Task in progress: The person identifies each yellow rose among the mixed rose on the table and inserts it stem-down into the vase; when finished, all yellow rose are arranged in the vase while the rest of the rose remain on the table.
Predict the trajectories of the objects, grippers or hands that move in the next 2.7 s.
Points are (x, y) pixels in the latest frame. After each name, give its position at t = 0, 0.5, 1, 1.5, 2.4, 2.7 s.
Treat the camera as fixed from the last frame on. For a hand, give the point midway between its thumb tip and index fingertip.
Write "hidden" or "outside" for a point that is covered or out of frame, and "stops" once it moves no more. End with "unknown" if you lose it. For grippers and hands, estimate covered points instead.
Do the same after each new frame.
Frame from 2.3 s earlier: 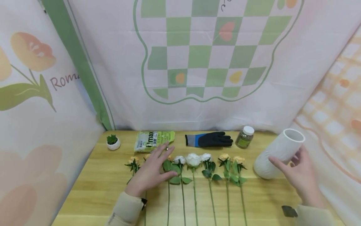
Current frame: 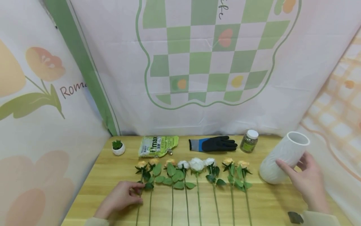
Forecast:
yellow rose: (141, 183) (144, 181) (148, 175) (170, 145) (262, 86) (284, 77)
left hand: (152, 194) (154, 191) (156, 187) (178, 157) (272, 101) (297, 93)

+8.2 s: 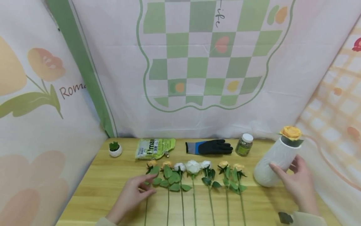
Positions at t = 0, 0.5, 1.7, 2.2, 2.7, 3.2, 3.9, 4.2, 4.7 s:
yellow rose: (149, 180) (149, 180) (152, 180) (153, 178) (155, 172) (178, 147) (227, 126) (242, 122) (263, 110)
left hand: (164, 183) (163, 191) (161, 192) (160, 192) (160, 184) (183, 159) (233, 138) (248, 133) (271, 122)

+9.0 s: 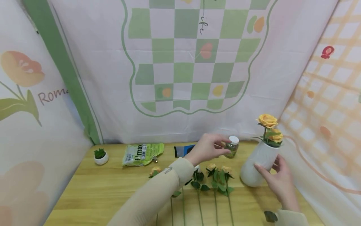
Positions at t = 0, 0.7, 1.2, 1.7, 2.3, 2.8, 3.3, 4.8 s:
yellow rose: (156, 173) (156, 173) (156, 173) (156, 173) (156, 173) (156, 173) (158, 190) (155, 185)
left hand: (239, 148) (206, 162) (186, 173) (167, 181) (165, 194) (167, 196) (170, 202) (166, 190)

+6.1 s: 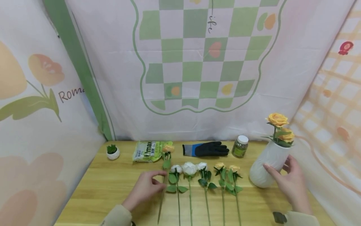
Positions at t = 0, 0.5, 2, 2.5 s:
yellow rose: (166, 168) (174, 143) (243, 94) (259, 97)
left hand: (175, 179) (185, 154) (257, 110) (275, 113)

